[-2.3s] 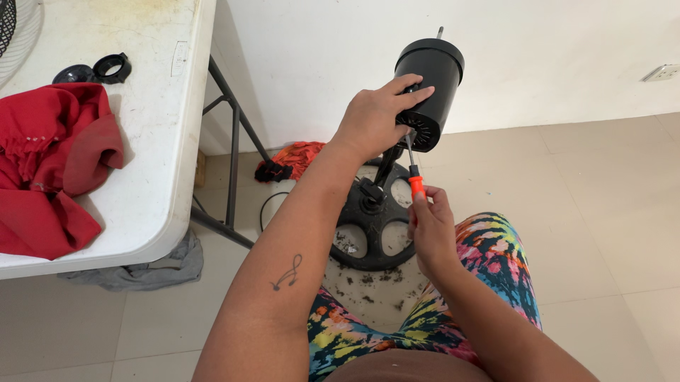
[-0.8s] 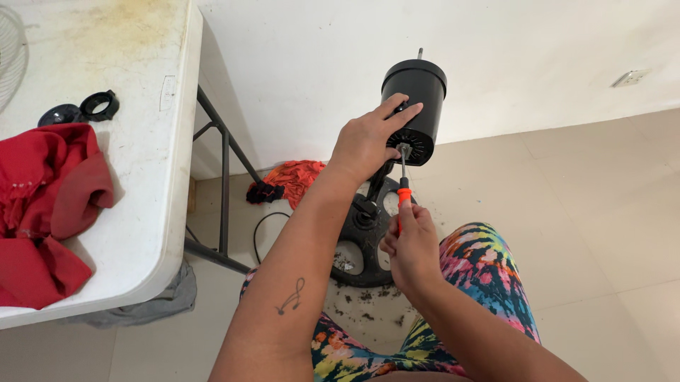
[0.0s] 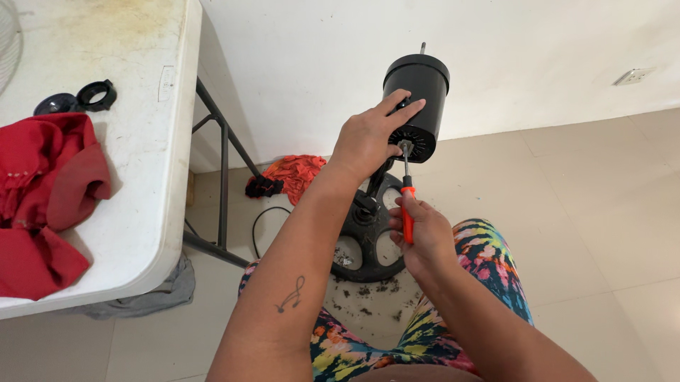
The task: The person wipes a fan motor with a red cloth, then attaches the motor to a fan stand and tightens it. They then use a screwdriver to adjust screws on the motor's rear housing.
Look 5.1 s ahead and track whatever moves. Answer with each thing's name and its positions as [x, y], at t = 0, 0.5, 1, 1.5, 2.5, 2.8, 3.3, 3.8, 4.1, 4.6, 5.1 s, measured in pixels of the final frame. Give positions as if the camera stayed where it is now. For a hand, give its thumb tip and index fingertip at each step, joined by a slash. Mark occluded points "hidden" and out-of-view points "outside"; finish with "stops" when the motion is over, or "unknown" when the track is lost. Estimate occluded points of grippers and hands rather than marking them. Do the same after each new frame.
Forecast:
right hand: [410, 195]/[400, 204] [409, 189]/[402, 198] [404, 192]/[408, 200] [398, 194]/[407, 197] [422, 187]/[401, 196] [400, 188]/[408, 196] [392, 201]/[406, 197] [399, 197]/[405, 197] [417, 194]/[404, 204] [405, 196]/[406, 205] [401, 197]/[408, 197]

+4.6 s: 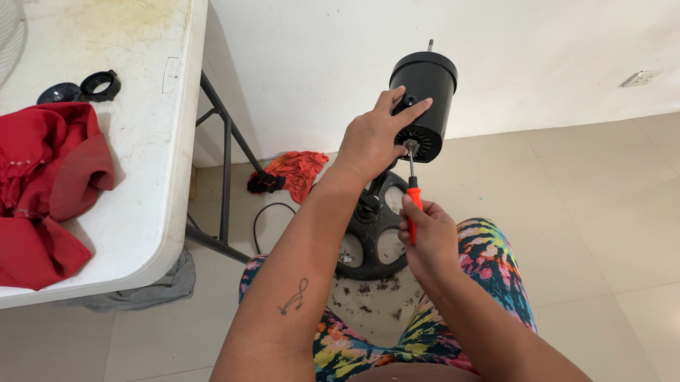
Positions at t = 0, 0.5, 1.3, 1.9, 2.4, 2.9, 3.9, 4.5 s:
left hand: [404, 152]/[428, 101] [404, 152]/[429, 101] [404, 151]/[429, 101] [403, 146]/[430, 101] [406, 146]/[432, 101] [405, 145]/[431, 101] [406, 143]/[429, 99] [399, 137]/[362, 113]
right hand: [408, 195]/[410, 204] [405, 196]/[412, 197] [408, 189]/[405, 195] [406, 190]/[408, 196] [402, 195]/[410, 198] [406, 193]/[413, 194] [422, 190]/[401, 192] [415, 191]/[415, 189]

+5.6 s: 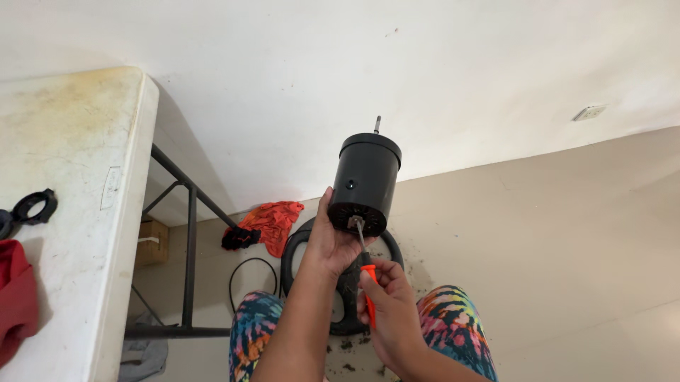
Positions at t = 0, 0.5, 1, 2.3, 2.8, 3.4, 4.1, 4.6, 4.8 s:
orange-handled screwdriver: [368, 266] [398, 215] [424, 177] [427, 168] stops
black fan motor on stand: [365, 184] [384, 149] [401, 127] [403, 117] [402, 119] stops
small metal bracket with screw: [356, 223] [356, 223] [356, 223] [411, 137] [410, 139] stops
left hand: [326, 190]/[359, 192] [352, 154]/[381, 151] [377, 126]/[400, 130] [405, 132]/[408, 136] [405, 134]/[408, 138] [407, 134]/[407, 137] [408, 138]/[405, 139] stops
right hand: [366, 274]/[369, 267] [395, 218]/[399, 212] [420, 181]/[425, 179] [426, 183]/[434, 170] [427, 184]/[436, 170] [425, 179]/[434, 169] [429, 176]/[419, 178] [429, 181]/[425, 183] [428, 183]/[435, 170]

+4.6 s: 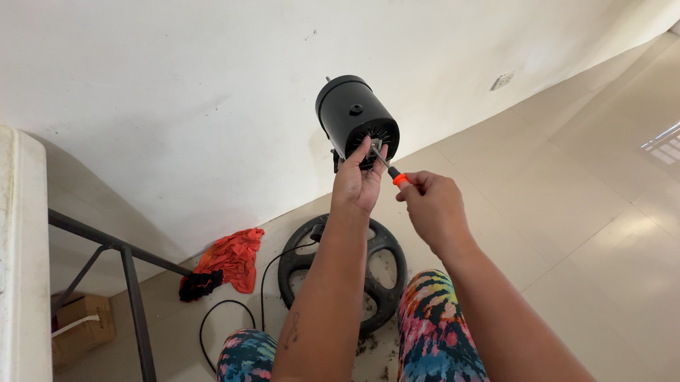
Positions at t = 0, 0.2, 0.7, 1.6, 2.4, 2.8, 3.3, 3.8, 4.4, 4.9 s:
orange-handled screwdriver: [398, 178] [403, 179] [407, 181] [413, 194] [443, 243] [462, 245] [472, 242] [467, 240] [458, 233] [451, 226]
black fan motor on stand: [357, 120] [359, 121] [362, 124] [367, 129] [390, 166] [409, 163] [421, 157] [418, 151] [408, 151] [404, 151]
small metal bracket with screw: [375, 146] [378, 148] [381, 151] [388, 158] [417, 201] [438, 202] [455, 197] [450, 194] [433, 188] [428, 189]
left hand: [367, 141]/[362, 136] [368, 141]/[365, 137] [372, 144]/[366, 137] [380, 153]/[368, 144] [410, 206]/[379, 184] [427, 211]/[392, 194] [437, 206]/[455, 204] [434, 203]/[451, 197] [420, 201]/[443, 196] [425, 209]/[440, 178]
right hand: [405, 187]/[401, 188] [405, 191]/[410, 173] [407, 190]/[420, 182] [417, 197]/[420, 205] [437, 249]/[451, 246] [455, 251]/[470, 250] [462, 248]/[476, 248] [455, 245]/[471, 247] [451, 240]/[468, 236] [444, 231]/[459, 231]

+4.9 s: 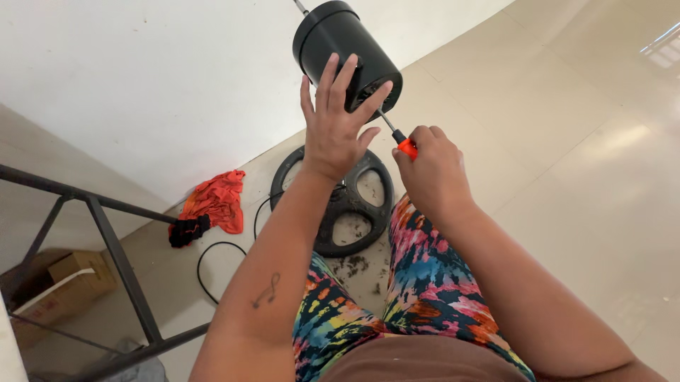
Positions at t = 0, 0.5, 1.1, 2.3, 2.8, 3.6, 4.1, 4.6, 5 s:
left hand: [378, 128]/[387, 88] [371, 120]/[374, 99] [366, 118]/[367, 103] [362, 118]/[364, 104] [365, 121]/[367, 107] [362, 120]/[364, 108] stops
right hand: [396, 149]/[413, 149] [397, 148]/[407, 147] [393, 161]/[414, 135] [386, 155]/[413, 134] [390, 144]/[404, 147] [393, 162]/[407, 143] [401, 147]/[405, 145] [400, 142]/[391, 155] [386, 157]/[400, 158]

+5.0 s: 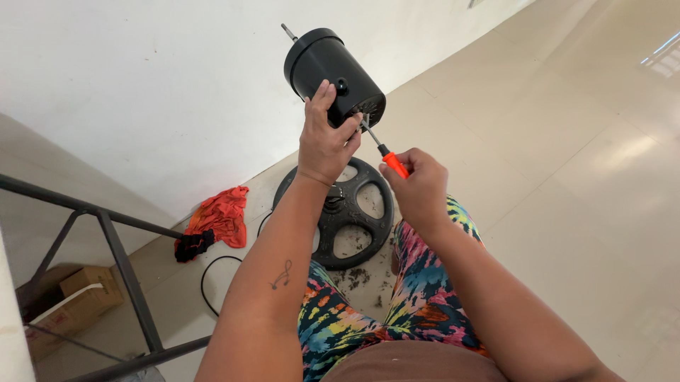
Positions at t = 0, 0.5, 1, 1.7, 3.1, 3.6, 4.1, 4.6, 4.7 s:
orange-handled screwdriver: [388, 157] [390, 156] [392, 157] [393, 156] [388, 161] [399, 121] [390, 122] [404, 157] [406, 160]
small metal bracket with screw: [364, 121] [365, 120] [369, 121] [369, 121] [366, 123] [361, 120] [364, 133] [383, 158] [384, 162]
left hand: [357, 131]/[358, 121] [358, 132]/[359, 120] [361, 133]/[364, 119] [360, 134]/[362, 120] [363, 139]/[360, 119] [361, 134]/[356, 114] [362, 144]/[361, 125] [311, 110]/[343, 118] [320, 95]/[351, 104]
right hand: [383, 166]/[396, 167] [386, 174]/[402, 161] [388, 165]/[401, 154] [389, 165]/[409, 155] [390, 167]/[388, 160] [374, 133]/[387, 126] [366, 133]/[372, 125] [382, 161]/[388, 157] [382, 165]/[388, 160]

